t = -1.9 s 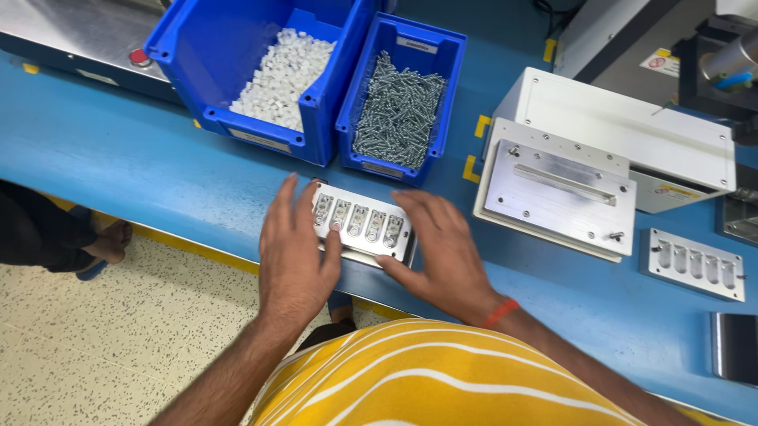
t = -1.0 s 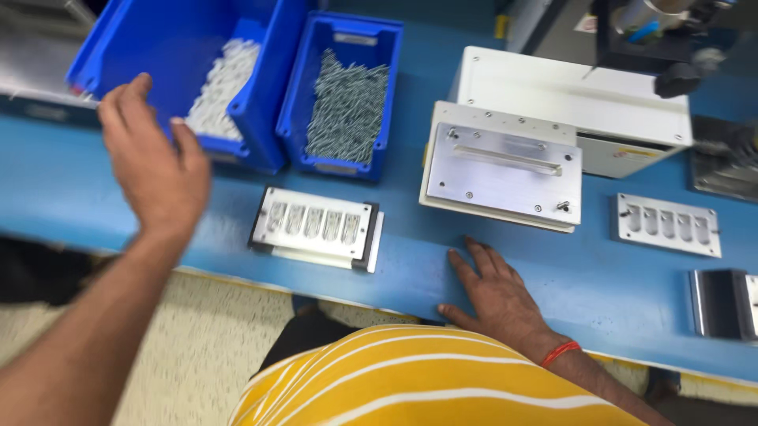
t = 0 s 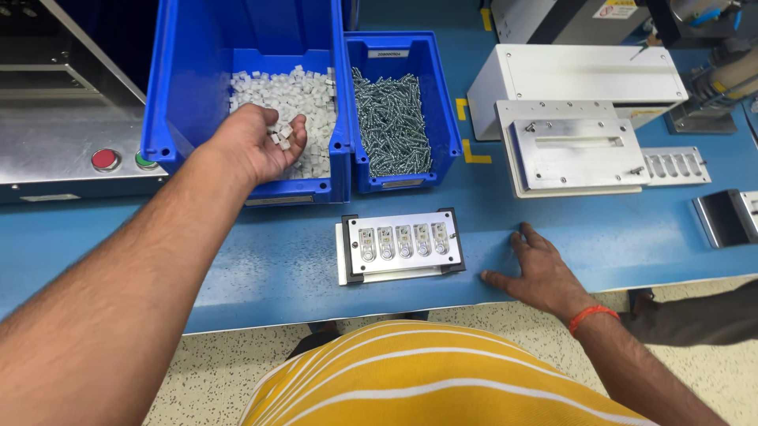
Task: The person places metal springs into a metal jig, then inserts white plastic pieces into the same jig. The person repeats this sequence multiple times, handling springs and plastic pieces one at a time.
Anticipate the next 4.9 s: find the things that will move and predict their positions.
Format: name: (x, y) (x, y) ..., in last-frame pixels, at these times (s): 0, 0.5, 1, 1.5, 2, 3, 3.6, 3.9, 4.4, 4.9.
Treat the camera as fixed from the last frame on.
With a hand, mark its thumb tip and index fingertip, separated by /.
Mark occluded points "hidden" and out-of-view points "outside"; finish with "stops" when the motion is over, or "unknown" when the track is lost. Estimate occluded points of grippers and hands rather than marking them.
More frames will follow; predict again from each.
handful of white plastic pieces: (281, 137) (272, 138) (390, 216) (379, 228) (379, 227) (339, 281) (339, 296) (353, 296) (371, 294) (353, 302)
left hand: (271, 115)/(277, 120) (250, 117)/(281, 102) (375, 173)/(412, 161) (382, 184)/(403, 180) (380, 188)/(407, 183) (351, 229)/(371, 225) (357, 254)/(373, 243) (376, 255)/(387, 240) (399, 241)/(409, 236) (381, 240)/(396, 241)
right hand: (486, 276)/(520, 235) (485, 240)/(482, 227) (407, 228)/(412, 188) (436, 180)/(437, 164) (470, 205)/(468, 193) (464, 233)/(457, 231) (464, 242)/(457, 242) (458, 244)/(453, 239) (434, 274)/(421, 220) (456, 242)/(448, 232)

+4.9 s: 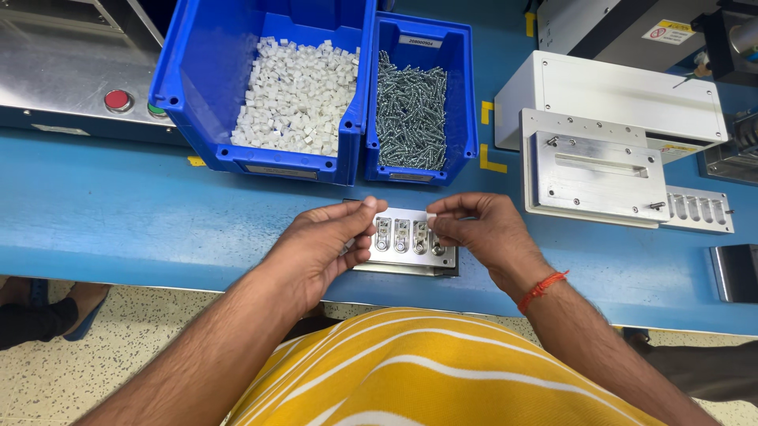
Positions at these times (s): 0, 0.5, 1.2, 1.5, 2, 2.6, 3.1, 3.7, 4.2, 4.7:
handful of white plastic pieces: (341, 248) (329, 253) (335, 254) (353, 251) (379, 247) (369, 244) (357, 234) (350, 242) stops
left hand: (372, 206)/(384, 211) (346, 218)/(365, 222) (353, 222)/(365, 223) (372, 219)/(381, 222) (410, 212)/(409, 218) (377, 238)/(388, 227) (367, 232)/(378, 216) (366, 210)/(377, 202) (377, 207)/(386, 205) (368, 217)/(382, 218)
right hand: (432, 222)/(428, 214) (430, 226)/(431, 223) (429, 230)/(432, 225) (432, 226)/(433, 217) (421, 227)/(418, 197) (426, 222)/(423, 222) (420, 227)/(423, 224) (413, 223)/(417, 218) (406, 214)/(396, 182) (411, 215)/(412, 201)

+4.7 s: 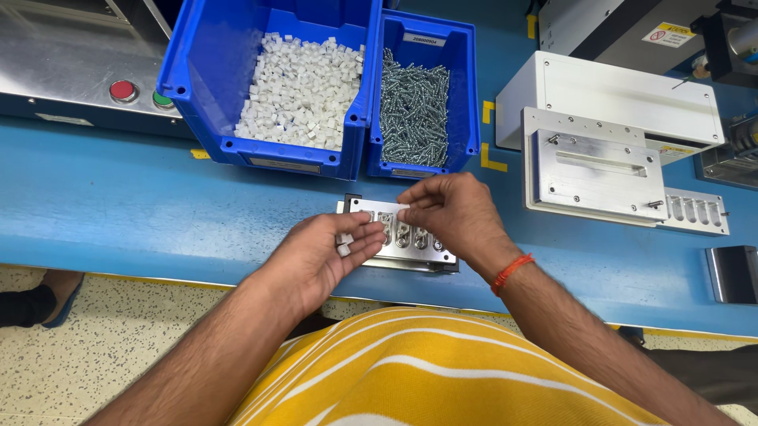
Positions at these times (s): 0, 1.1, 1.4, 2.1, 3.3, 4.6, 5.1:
handful of white plastic pieces: (345, 244) (325, 242) (331, 248) (376, 231) hidden hidden hidden
left hand: (359, 220)/(373, 221) (330, 226)/(350, 208) (345, 235)/(360, 210) (382, 240)/(397, 201) (369, 227)/(365, 219) (373, 223)/(358, 228) (375, 223)/(358, 224)
right hand: (402, 218)/(403, 204) (392, 221)/(398, 217) (383, 221)/(389, 203) (385, 242)/(374, 221) (388, 215)/(388, 211) (383, 222)/(386, 222) (382, 219)/(389, 219)

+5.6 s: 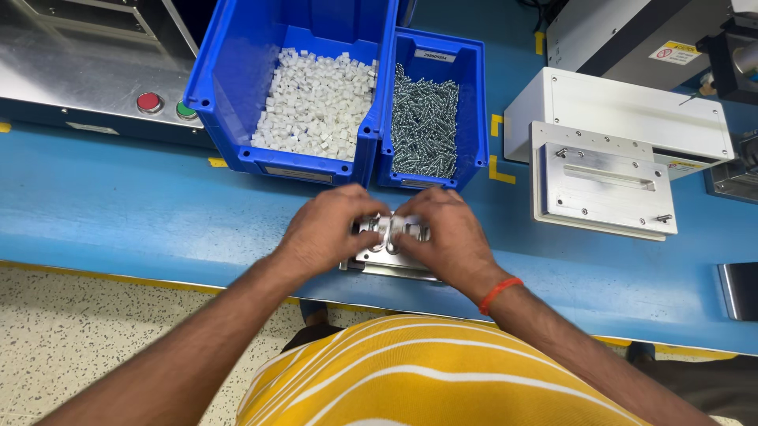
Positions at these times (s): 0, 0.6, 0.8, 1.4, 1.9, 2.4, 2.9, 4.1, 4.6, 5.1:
metal clip with white plastic body: (373, 233) (368, 223) (364, 226) (366, 222) (382, 240) (375, 240) (368, 241) hidden (364, 241) (364, 260)
metal clip with white plastic body: (396, 233) (460, 231) (461, 229) (477, 234) (481, 242) (485, 250) (488, 237) hidden (381, 238) (381, 260)
metal clip with white plastic body: (412, 243) (412, 243) (412, 243) (412, 243) (412, 243) (413, 241) (385, 212) hidden (378, 204) hidden
metal clip with white plastic body: (430, 246) (430, 246) (430, 246) (430, 246) (430, 246) (474, 220) (498, 214) (414, 214) (382, 219) (387, 236)
metal clip with white plastic body: hidden hidden hidden (450, 246) (450, 246) (450, 246) (450, 246) hidden (451, 241) (446, 230)
left hand: (382, 238)/(382, 220) (371, 218)/(384, 216) (354, 202)/(377, 210) (354, 191)/(375, 208) (387, 205)/(394, 207) (415, 250)/(414, 229) (377, 200)/(390, 194) (395, 173)/(432, 183) (372, 182)/(389, 193) (391, 201)/(402, 215)
right hand: (398, 239)/(401, 220) (477, 202)/(447, 212) (484, 203)/(452, 215) (493, 210)/(476, 222) (440, 263)/(444, 232) (484, 217)/(475, 219) (510, 192)/(480, 201) (391, 225)/(388, 199) (444, 244)/(468, 247) (441, 215)/(457, 227)

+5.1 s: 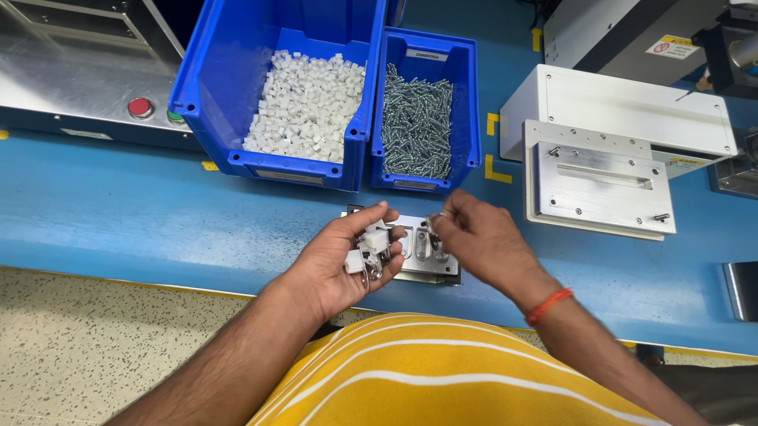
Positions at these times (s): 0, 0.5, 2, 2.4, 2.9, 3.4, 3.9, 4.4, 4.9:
five-slot metal jig plate: (406, 244) (406, 244) (402, 240) (446, 255) outside outside outside stops
five-slot metal jig plate: hidden hidden hidden outside outside outside outside outside (698, 165)
metal clip with white plastic body: (436, 233) (393, 236) hidden hidden hidden hidden hidden hidden hidden
left hand: (382, 205)/(393, 219) (384, 205)/(391, 229) (352, 244)/(338, 211) (337, 232)/(333, 208) (324, 235)/(270, 202) (301, 379)/(249, 358) (308, 374)/(286, 356) (324, 365)/(305, 349) (317, 387)/(299, 374)
right hand: (433, 218)/(448, 229) (394, 214)/(404, 231) (425, 287)/(418, 203) (478, 312)/(468, 233) (711, 280)/(720, 214) (716, 278)/(716, 224) (735, 331)/(737, 275) (752, 285)/(757, 205) (585, 220)/(586, 127)

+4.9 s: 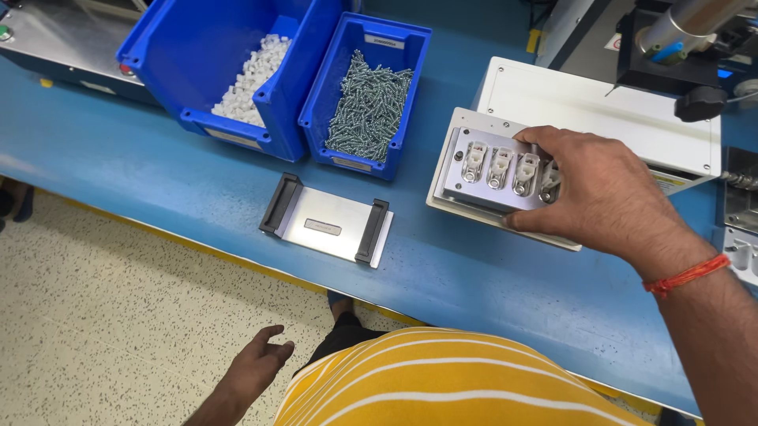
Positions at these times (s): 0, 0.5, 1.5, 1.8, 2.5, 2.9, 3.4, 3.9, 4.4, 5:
five-slot metal jig plate: (525, 175) (531, 168) (533, 162) stops
bunch of small metal springs: hidden hidden hidden hidden hidden hidden hidden hidden (360, 127) (351, 104)
left hand: (289, 346)/(280, 333) (286, 360)/(277, 347) (282, 359)/(273, 346) (292, 294)/(281, 312) (372, 129)/(370, 88) (378, 139)/(370, 119) (363, 147)/(366, 136) (369, 162)/(366, 126) (352, 141)/(364, 132) (345, 97)/(352, 88)
right hand: (511, 229)/(527, 146) (509, 220)/(531, 136) (674, 10)/outside (671, 104)/(677, 84) (519, 330)/(557, 283) (528, 335)/(564, 289) (532, 337)/(567, 290) (533, 337)/(568, 290) (534, 339)/(568, 290) (537, 340)/(574, 294)

